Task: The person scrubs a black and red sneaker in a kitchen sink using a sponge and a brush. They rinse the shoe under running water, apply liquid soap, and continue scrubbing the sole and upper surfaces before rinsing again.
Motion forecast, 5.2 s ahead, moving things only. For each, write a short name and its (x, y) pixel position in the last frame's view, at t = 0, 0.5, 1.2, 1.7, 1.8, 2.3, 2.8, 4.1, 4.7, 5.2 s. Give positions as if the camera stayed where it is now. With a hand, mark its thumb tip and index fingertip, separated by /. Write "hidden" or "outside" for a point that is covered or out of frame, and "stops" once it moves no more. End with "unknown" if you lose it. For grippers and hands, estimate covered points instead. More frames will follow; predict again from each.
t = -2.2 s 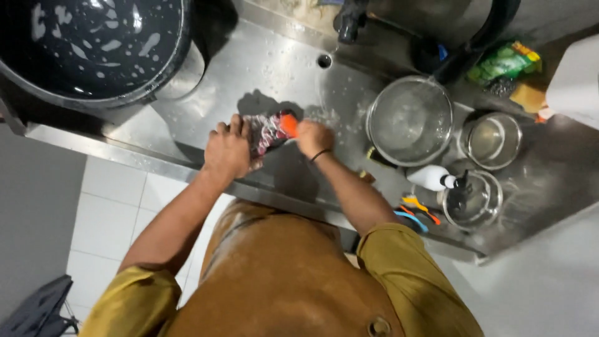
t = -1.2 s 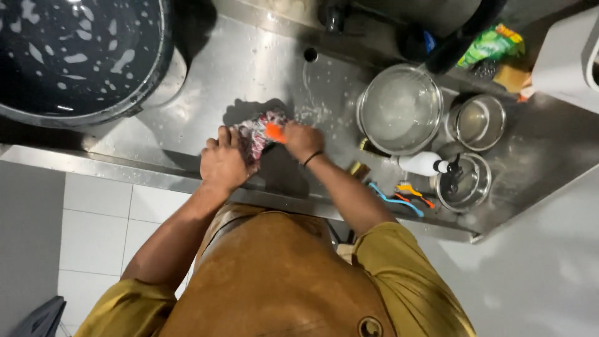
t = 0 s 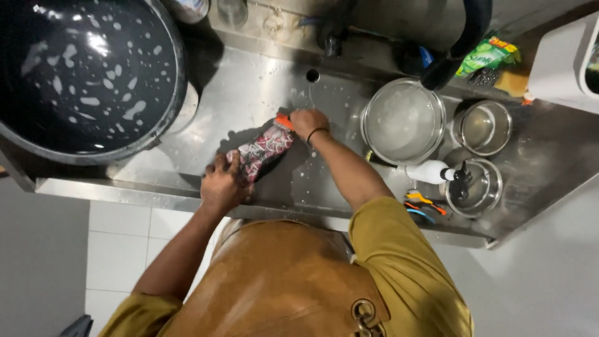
black and red sneaker: (260, 153) (258, 155) (266, 150) (259, 152) (261, 153) (265, 153) (284, 163) (278, 158) (267, 155) (268, 151)
orange and black brush: (285, 122) (282, 133) (294, 124) (293, 122) (283, 125) (286, 119) (325, 151) (302, 146) (310, 125) (321, 131)
left hand: (253, 189)/(235, 154) (252, 189)/(237, 150) (263, 186)/(241, 151) (260, 188)/(236, 153) (258, 188)/(236, 154) (252, 189)/(236, 151) (274, 180)/(256, 142) (284, 190)/(280, 164) (258, 184)/(251, 164) (240, 189)/(236, 176)
right hand: (289, 120)/(296, 130) (290, 130)/(295, 136) (299, 129)/(301, 137) (300, 121)/(303, 129) (299, 124)/(303, 130) (303, 105)/(304, 121) (331, 149)/(330, 160) (315, 144)/(319, 149) (314, 121)/(321, 130) (323, 125)/(329, 133)

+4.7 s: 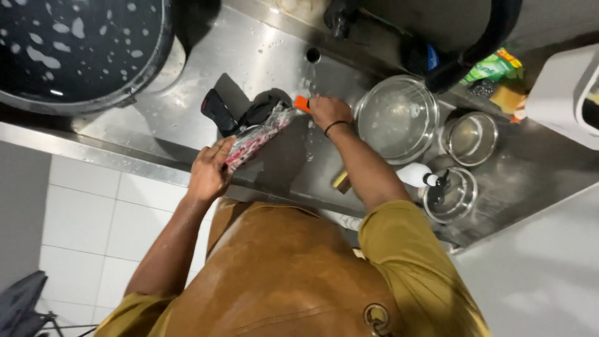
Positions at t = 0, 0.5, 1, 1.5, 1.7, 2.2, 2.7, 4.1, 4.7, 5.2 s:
black and red sneaker: (255, 129) (256, 124) (246, 129) (270, 123) (277, 133) (256, 142) (254, 126) (240, 127) (258, 108) (326, 91)
orange and black brush: (304, 104) (315, 111) (398, 107) (333, 125) (319, 127) (293, 131) (352, 108) (277, 100) (303, 139) (306, 168)
left hand: (241, 159)/(236, 136) (221, 160)/(218, 146) (293, 119)/(292, 93) (288, 155)/(293, 122) (290, 158)/(288, 127) (262, 167)/(239, 146) (253, 163)/(239, 124) (232, 163)/(214, 136) (247, 123)/(227, 124) (329, 76)/(292, 67)
right hand: (309, 100)/(315, 111) (317, 105)/(322, 115) (399, 112)/(398, 120) (345, 122)/(347, 136) (334, 122)/(343, 137) (309, 129)/(314, 135) (358, 121)/(359, 120) (294, 91)/(298, 100) (309, 138)/(311, 145) (384, 100)/(376, 102)

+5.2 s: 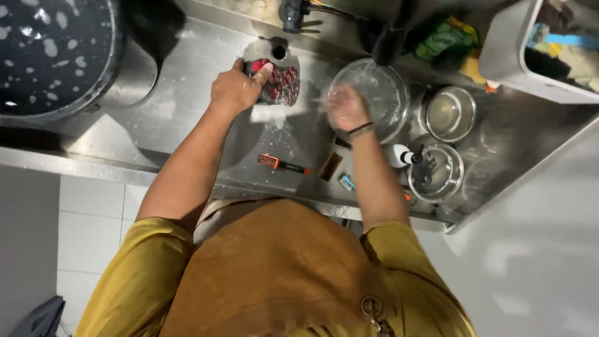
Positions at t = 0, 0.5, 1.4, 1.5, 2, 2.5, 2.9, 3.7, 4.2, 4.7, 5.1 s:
black and red sneaker: (273, 82) (265, 83) (260, 102) (257, 99) (278, 103) (275, 122) (252, 139) (220, 123) (229, 102) (231, 101) (240, 99)
white spray bottle with black nozzle: (400, 155) (400, 155) (400, 155) (400, 155) (383, 165) (287, 169) (281, 171) (278, 140) (274, 150) (232, 156) (273, 133)
left hand: (269, 66)/(239, 64) (256, 77)/(237, 56) (237, 130)/(247, 84) (233, 131)/(251, 87) (277, 125)/(271, 84) (264, 146)/(265, 104) (237, 177)/(247, 152) (203, 157)/(199, 123) (236, 121)/(241, 82) (207, 114)/(221, 92) (227, 103)/(225, 90)
right hand: (343, 91)/(335, 93) (344, 82)/(335, 82) (392, 152)/(409, 141) (392, 163)/(426, 152) (390, 164)/(420, 162) (278, 148)/(291, 126) (271, 139)/(283, 122) (280, 114)/(295, 102) (280, 122)/(297, 107) (237, 123)/(248, 115) (283, 105)/(298, 97)

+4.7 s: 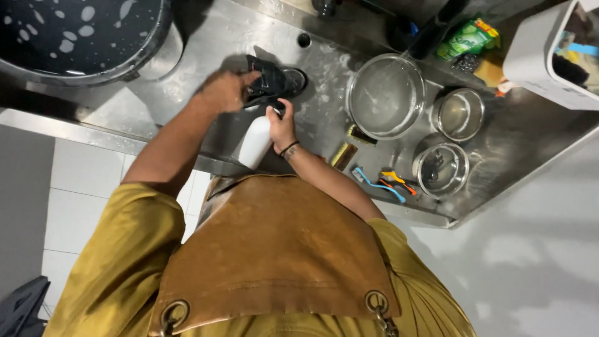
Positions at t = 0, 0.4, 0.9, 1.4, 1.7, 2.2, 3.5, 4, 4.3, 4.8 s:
black and red sneaker: (270, 83) (276, 82) (286, 98) (290, 100) (295, 100) (289, 102) (268, 98) (270, 91) (266, 92) (275, 99)
white spray bottle with black nozzle: (257, 139) (300, 120) (313, 121) (358, 147) (418, 158) (409, 156) stops
wooden block brush with yellow bristles: (343, 155) (343, 155) (343, 155) (343, 155) (343, 155) (356, 162) (307, 89) (299, 84) (267, 97) (298, 93)
left hand: (245, 94)/(260, 74) (264, 85)/(262, 72) (273, 111)/(276, 92) (268, 114)/(273, 107) (274, 87)/(266, 103) (292, 125)/(291, 121) (276, 119)/(265, 115) (275, 115)/(271, 103) (280, 110)/(273, 108) (287, 110)/(280, 107)
right hand: (272, 106)/(280, 100) (319, 91)/(332, 85) (322, 88)/(334, 77) (374, 142)/(394, 131) (437, 156)/(461, 159) (348, 176)/(351, 154) (286, 99)/(291, 93) (288, 97)/(305, 86) (276, 93)/(278, 86) (285, 96)/(288, 90)

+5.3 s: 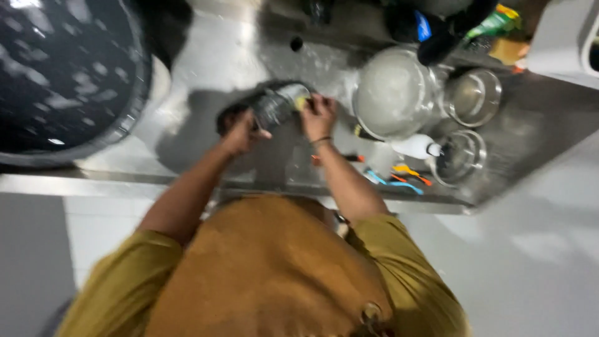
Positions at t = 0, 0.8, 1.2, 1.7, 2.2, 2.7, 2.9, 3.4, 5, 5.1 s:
black and red sneaker: (268, 106) (246, 103) (240, 109) (239, 111) (234, 111) (234, 119) (232, 116) stops
wooden block brush with yellow bristles: (305, 102) (267, 83) (350, 91) (290, 95) (283, 95) (259, 98) (259, 93) (271, 99) (275, 98) (256, 104)
left hand: (275, 135)/(264, 103) (260, 113)/(257, 115) (245, 126)/(240, 121) (255, 124)/(255, 99) (247, 131)/(250, 99) (251, 130)/(243, 88) (251, 132)/(237, 82) (256, 124)/(252, 83) (244, 136)/(236, 116) (240, 132)/(235, 114)
right hand: (292, 115)/(299, 111) (268, 83)/(282, 59) (333, 101)/(348, 89) (274, 104)/(281, 95) (270, 109)/(281, 97) (257, 95)/(267, 83) (257, 87)/(263, 83) (264, 109)/(276, 93) (268, 95)/(270, 96) (255, 111)/(262, 100)

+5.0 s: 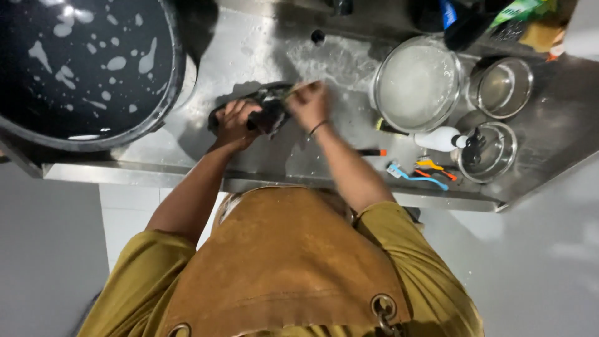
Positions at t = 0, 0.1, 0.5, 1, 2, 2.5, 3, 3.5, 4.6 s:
black and red sneaker: (258, 108) (255, 107) (258, 107) (261, 110) (306, 117) (308, 115) (304, 106) (307, 106) (273, 104)
wooden block brush with yellow bristles: (298, 92) (280, 98) (314, 95) (417, 91) (312, 102) (309, 127) (303, 144) (301, 136) (417, 91)
left hand: (267, 130)/(259, 111) (263, 127)/(258, 109) (258, 134)/(259, 113) (250, 138)/(246, 131) (294, 132)/(293, 114) (297, 130)/(296, 114) (289, 129)/(292, 115) (295, 131)/(295, 117) (310, 138)/(309, 137)
right hand: (291, 90)/(292, 91) (277, 106)/(284, 95) (292, 102)/(297, 100) (392, 92)/(408, 83) (315, 117)/(313, 95) (307, 134)/(308, 109) (312, 126)/(307, 122) (315, 108)/(310, 99) (399, 89)/(421, 78)

